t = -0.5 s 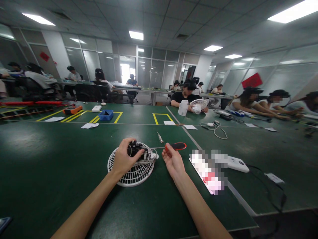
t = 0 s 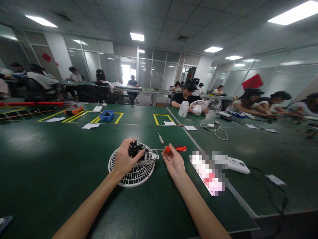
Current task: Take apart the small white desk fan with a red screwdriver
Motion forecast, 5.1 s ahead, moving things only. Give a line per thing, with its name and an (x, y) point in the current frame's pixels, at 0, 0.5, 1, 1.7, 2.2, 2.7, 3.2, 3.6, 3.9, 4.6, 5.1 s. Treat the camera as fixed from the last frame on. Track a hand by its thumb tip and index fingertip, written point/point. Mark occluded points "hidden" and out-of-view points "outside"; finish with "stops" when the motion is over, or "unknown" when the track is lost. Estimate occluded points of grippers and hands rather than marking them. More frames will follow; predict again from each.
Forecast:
right hand: (167, 143)/(170, 146) (167, 144)/(172, 146) (166, 143)/(170, 146) (168, 143)/(170, 146) (167, 145)/(170, 145) (168, 144)/(169, 146) (166, 144)/(171, 146) (162, 147)/(169, 147) (162, 147)/(172, 145) (162, 149)/(171, 144) (162, 146)/(169, 147)

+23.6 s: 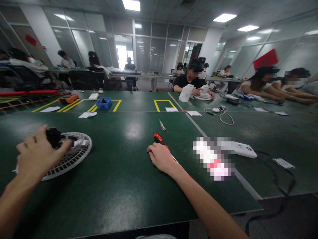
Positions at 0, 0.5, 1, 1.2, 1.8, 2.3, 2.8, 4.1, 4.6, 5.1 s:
white fan grille with black motor: hidden (121, 142) (131, 143) (131, 142) (129, 143) (134, 142) (135, 141) (136, 142) stops
red and black screwdriver: (163, 145) (157, 138) (157, 138) (157, 138) (157, 138) (157, 138) (157, 138) (166, 143) (168, 140) (168, 134)
right hand: (150, 152)/(147, 153) (155, 145)/(150, 144) (160, 138)/(159, 132) (162, 137)/(162, 130) (159, 137)/(159, 135) (152, 145)/(150, 145) (149, 147)/(148, 144) (164, 147)/(165, 137) (166, 138)/(167, 132) (165, 134)/(172, 128)

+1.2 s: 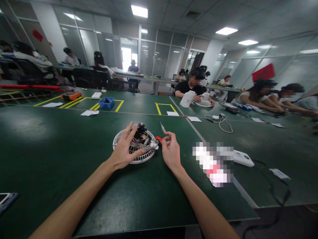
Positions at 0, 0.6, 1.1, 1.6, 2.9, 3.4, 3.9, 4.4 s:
red and black screwdriver: (160, 141) (160, 141) (160, 141) (160, 141) (166, 146) (169, 143) (170, 138) (173, 138)
left hand: (145, 150)/(138, 124) (149, 155)/(144, 130) (149, 149)/(151, 137) (146, 149)/(150, 145) (145, 148)/(145, 150) (146, 149)/(147, 149) stops
right hand: (164, 140)/(164, 134) (162, 140)/(162, 138) (155, 148)/(153, 148) (152, 149)/(151, 146) (165, 150)/(166, 141) (167, 141)/(168, 136) (168, 137)/(174, 132) (171, 134)/(179, 132)

